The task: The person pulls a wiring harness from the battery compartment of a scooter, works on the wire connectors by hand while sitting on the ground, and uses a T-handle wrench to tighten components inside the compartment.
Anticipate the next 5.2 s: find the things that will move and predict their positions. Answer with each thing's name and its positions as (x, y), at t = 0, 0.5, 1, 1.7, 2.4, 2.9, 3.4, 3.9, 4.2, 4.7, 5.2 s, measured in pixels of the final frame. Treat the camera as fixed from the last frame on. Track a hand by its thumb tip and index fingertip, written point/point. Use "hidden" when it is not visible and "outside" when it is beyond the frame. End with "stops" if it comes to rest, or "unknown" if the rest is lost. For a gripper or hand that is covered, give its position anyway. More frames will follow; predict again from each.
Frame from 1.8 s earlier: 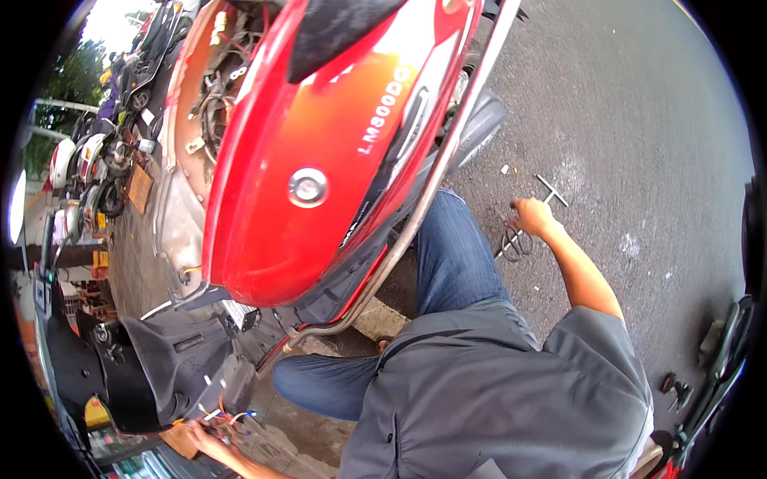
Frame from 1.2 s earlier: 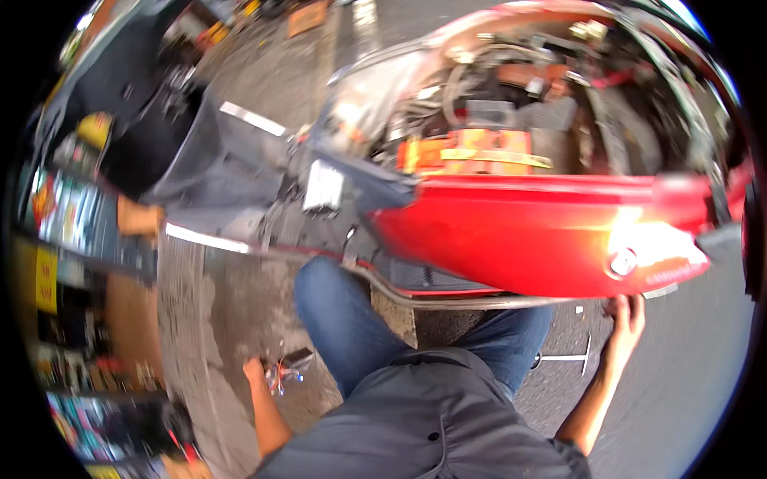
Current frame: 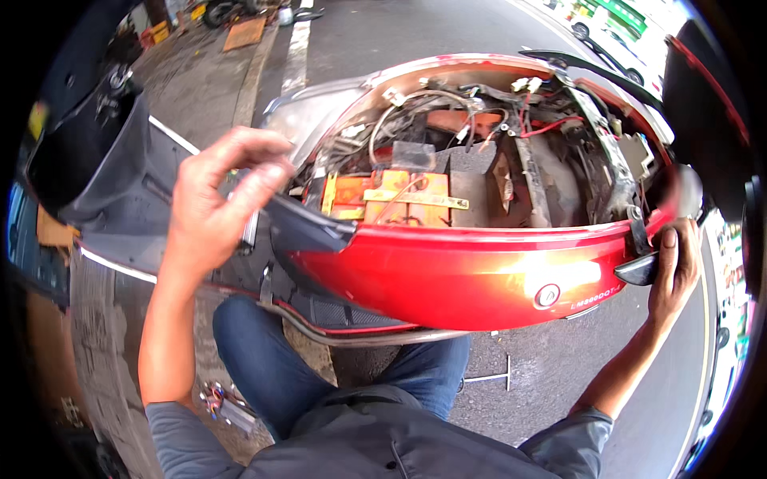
wiring harness with ring terminals: (461, 225) (461, 225) (461, 225) (467, 254) (501, 209) (504, 212) (549, 210) (520, 209) (573, 210) (623, 198) (620, 202)
left hand: (274, 170)/(281, 151) (283, 191)/(283, 180) (290, 186)/(281, 176) (441, 269)/(456, 260) (484, 234)/(494, 213) (492, 239)/(477, 226) (579, 259)/(546, 238) (507, 234)/(500, 237) (596, 194)/(567, 206) (471, 254)/(474, 259) (494, 313)/(498, 311)
right hand: (670, 229)/(665, 236) (708, 288)/(694, 285) (707, 295)/(700, 285) (692, 254)/(672, 257) (683, 253)/(672, 265) (640, 261)/(652, 260) (635, 283)/(644, 270) (642, 282)/(646, 271) (598, 284)/(580, 213) (608, 231)/(603, 206) (607, 230)/(604, 210)

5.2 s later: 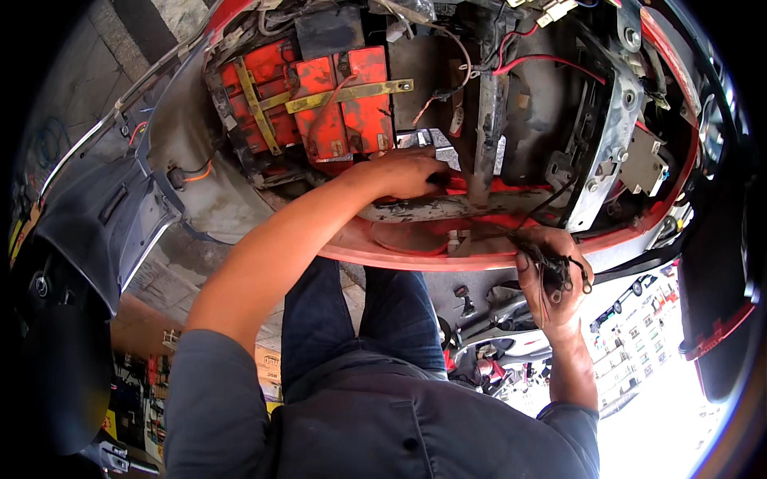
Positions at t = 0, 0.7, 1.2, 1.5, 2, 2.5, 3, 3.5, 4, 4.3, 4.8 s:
wiring harness with ring terminals: (545, 257) (501, 255) (492, 248) (479, 241) (428, 179) (415, 154) (439, 200) (457, 238) (470, 268) (449, 277) (449, 269)
left hand: (439, 191)/(446, 173) (411, 164)/(414, 149) (412, 186)/(408, 171) (406, 183)/(393, 165) (416, 186)/(404, 171) (391, 163)/(384, 161) (422, 156)/(419, 152) (421, 172)/(430, 155) (328, 240)/(329, 217) (401, 288)/(401, 280) (419, 314)/(418, 311)
right hand: (523, 256)/(535, 238) (501, 284)/(512, 256) (498, 290)/(510, 255) (506, 279)/(509, 254) (506, 270)/(509, 251) (495, 247)/(494, 243) (504, 217)/(499, 214) (494, 216)/(487, 216) (456, 257)/(459, 252) (433, 271)/(444, 261) (454, 265)/(449, 254)

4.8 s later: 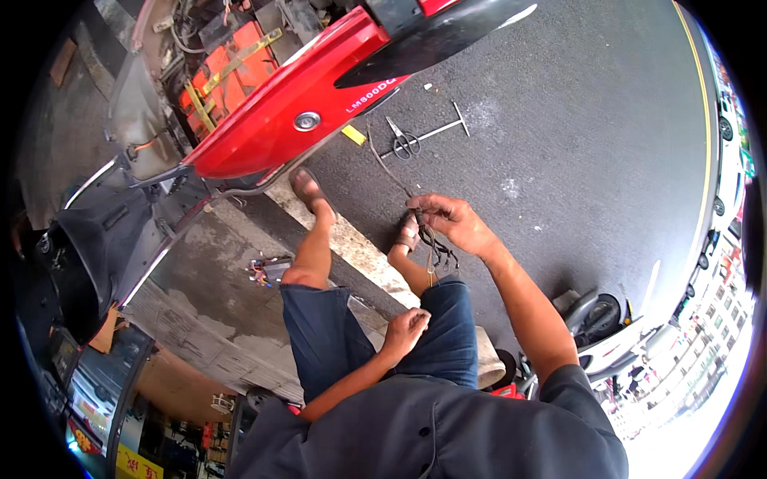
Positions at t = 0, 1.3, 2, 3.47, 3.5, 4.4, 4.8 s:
wiring harness with ring terminals: (422, 225) (396, 196) (416, 199) (452, 152) stops
left hand: (427, 318)/(427, 316) (395, 201)/(397, 176) (404, 186)/(417, 171) (443, 146)/(444, 140) (444, 146)/(444, 140) (447, 156)/(445, 141) (446, 149)/(440, 137)
right hand: (425, 218)/(414, 205) (407, 218)/(407, 199) (427, 208)/(433, 207) (456, 176)/(467, 165) (461, 171)/(470, 162) (481, 165)/(482, 155) (475, 170)/(475, 162)

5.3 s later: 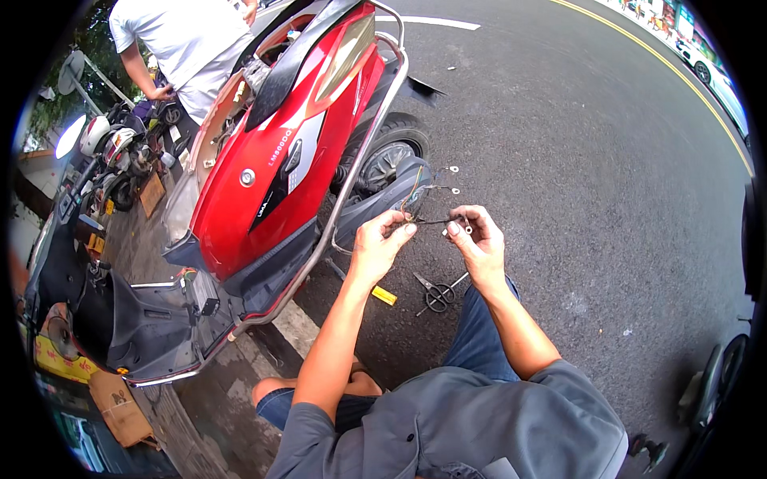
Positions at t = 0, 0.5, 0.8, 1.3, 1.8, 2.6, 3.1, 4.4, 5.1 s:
wiring harness with ring terminals: (417, 219) (421, 219) (417, 219) (424, 241) (430, 246) (430, 243) (437, 246) (436, 262) (434, 261)
left hand: (413, 228)/(408, 225) (415, 227)/(410, 221) (410, 224)/(405, 219) (419, 244)/(416, 233) (420, 254)/(414, 244) (423, 237)/(424, 241) (433, 250)/(429, 253) (435, 261)/(434, 267) (433, 264)/(429, 272)
right hand: (449, 226)/(453, 215) (469, 220)/(463, 219) (475, 230)/(466, 237) (478, 279)/(476, 291) (468, 231)/(465, 238) (459, 238)/(470, 227) (479, 224)/(483, 218) (451, 253)/(448, 252) (445, 240)/(435, 247)

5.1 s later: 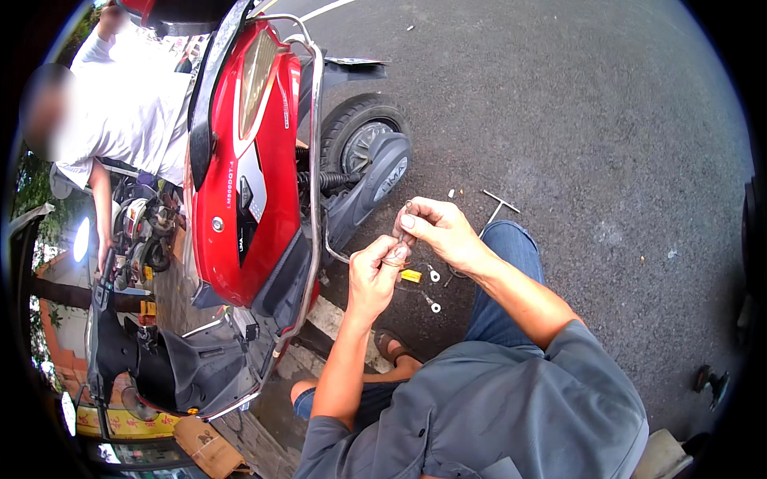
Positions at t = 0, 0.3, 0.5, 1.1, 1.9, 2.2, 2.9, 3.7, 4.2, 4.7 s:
wiring harness with ring terminals: (404, 243) (408, 228) (406, 223) (418, 232) (421, 229) (424, 224) (428, 215) (424, 214) (428, 206) (470, 192)
left hand: (403, 246)/(405, 254) (408, 229)/(411, 236) (407, 215)/(411, 222) (421, 235)/(416, 233) (412, 242)/(410, 212) (416, 235)/(409, 211) (420, 224)/(413, 209) (416, 222)/(412, 210) (416, 211)/(416, 203) (402, 245)/(400, 232)
right hand: (405, 220)/(401, 229) (417, 201)/(411, 207) (443, 230)/(442, 207) (445, 216)/(438, 212) (458, 184)/(451, 183) (440, 225)/(437, 214) (427, 225)/(432, 218) (426, 223)/(431, 217) (431, 219)/(437, 203) (469, 198)/(472, 192)

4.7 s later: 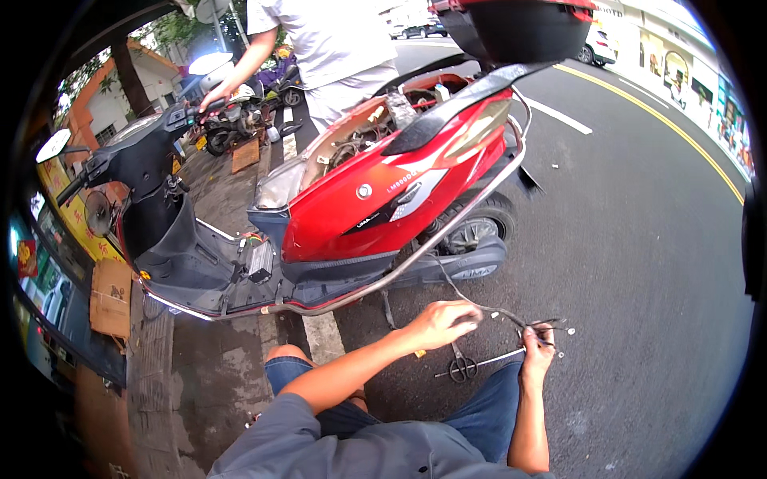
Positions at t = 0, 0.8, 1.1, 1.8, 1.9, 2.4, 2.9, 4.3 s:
wiring harness with ring terminals: (527, 326) (454, 311) (455, 313) (465, 296) (462, 292) (373, 231) hidden hidden
gray cable with white connectors: hidden (346, 148) (346, 148) (346, 148) (346, 148) (354, 152) (361, 157) (358, 147)
left hand: (473, 326)/(477, 317) (402, 282)/(429, 286) (434, 317)/(440, 316) (455, 295)/(458, 288) (461, 285)/(466, 278) (324, 145)/(328, 143) (359, 156)/(368, 146) (357, 147)/(361, 138)
right hand: (528, 329)/(532, 327) (440, 231)/(441, 226) (436, 97)/(443, 95) (449, 99)/(462, 105) (449, 96)/(463, 104) (460, 98)/(475, 112) (459, 95)/(473, 115) (445, 102)/(466, 112)

